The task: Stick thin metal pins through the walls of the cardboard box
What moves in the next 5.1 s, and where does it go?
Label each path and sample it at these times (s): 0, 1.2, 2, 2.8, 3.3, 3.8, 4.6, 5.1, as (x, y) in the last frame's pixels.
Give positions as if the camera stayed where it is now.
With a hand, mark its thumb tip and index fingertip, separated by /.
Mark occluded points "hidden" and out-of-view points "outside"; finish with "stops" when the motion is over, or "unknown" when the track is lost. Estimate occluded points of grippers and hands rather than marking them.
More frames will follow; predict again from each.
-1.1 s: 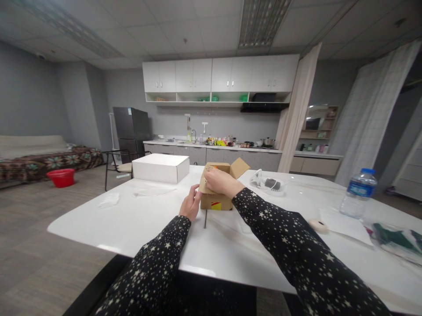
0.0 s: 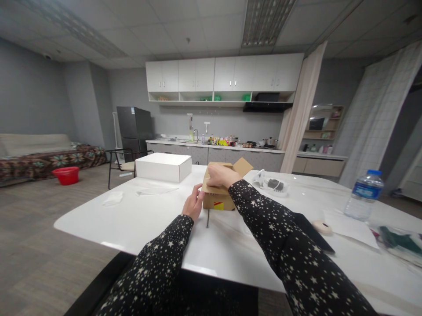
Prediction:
right hand: (211, 181)/(211, 179) (210, 178)/(212, 177) (210, 174)/(212, 179) (207, 171)/(210, 174) (207, 168)/(212, 174) (208, 166)/(210, 172) (209, 162)/(211, 168) (216, 185)/(214, 189)

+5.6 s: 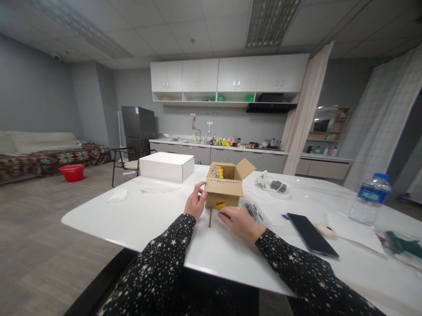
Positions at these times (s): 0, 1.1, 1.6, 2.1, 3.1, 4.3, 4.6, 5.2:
thin metal pin: (218, 216) (210, 226) (215, 225) (208, 225) (200, 225) stops
left hand: (205, 191)/(206, 183) (197, 195)/(199, 186) (203, 194)/(205, 186) (198, 195)/(200, 186) (195, 193)/(196, 184) (189, 196)/(191, 187) stops
right hand: (220, 215)/(218, 218) (211, 232)/(201, 232) (217, 231)/(208, 231) (208, 227)/(204, 227) (208, 179)/(206, 173) (204, 183)/(203, 185) (203, 183)/(202, 182) (203, 186)/(201, 181)

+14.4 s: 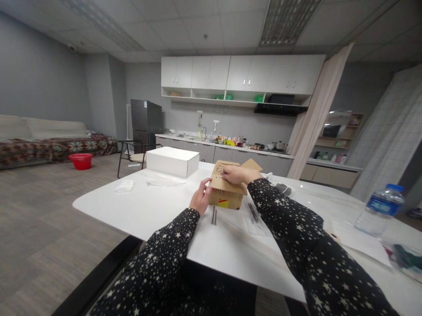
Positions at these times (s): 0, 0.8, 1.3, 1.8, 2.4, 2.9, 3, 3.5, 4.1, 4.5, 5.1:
pair of thin metal pins: hidden hidden hidden hidden hidden (223, 172) (223, 172) (222, 180) (228, 212) (220, 215) (216, 219)
right hand: (223, 177)/(223, 177) (223, 177)/(222, 177) (221, 175)/(222, 177) (223, 174)/(222, 176) (224, 176)/(222, 177) (226, 166)/(223, 168) (228, 164)/(224, 167) (230, 169)/(224, 172) (234, 210)/(230, 213) (228, 221)/(224, 228) (221, 228)/(219, 235)

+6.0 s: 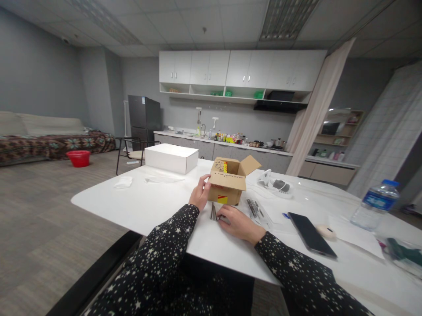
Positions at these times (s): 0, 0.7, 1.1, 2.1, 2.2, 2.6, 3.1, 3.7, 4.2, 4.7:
pair of thin metal pins: (216, 212) (215, 213) (215, 213) (214, 211) (214, 211) (214, 211) (225, 213) stops
left hand: (208, 183)/(210, 175) (208, 184)/(210, 176) (207, 184)/(209, 176) (208, 184)/(210, 176) (208, 183)/(210, 176) (209, 183)/(211, 175) (219, 183)/(220, 175) (246, 174)/(246, 174) stops
right hand: (222, 221)/(217, 221) (220, 222)/(216, 222) (218, 222)/(217, 224) (216, 222)/(212, 223) (216, 222)/(212, 223) (218, 218)/(214, 218) (251, 184)/(250, 194) (267, 182)/(264, 192) (267, 184)/(265, 195) (264, 186)/(262, 196)

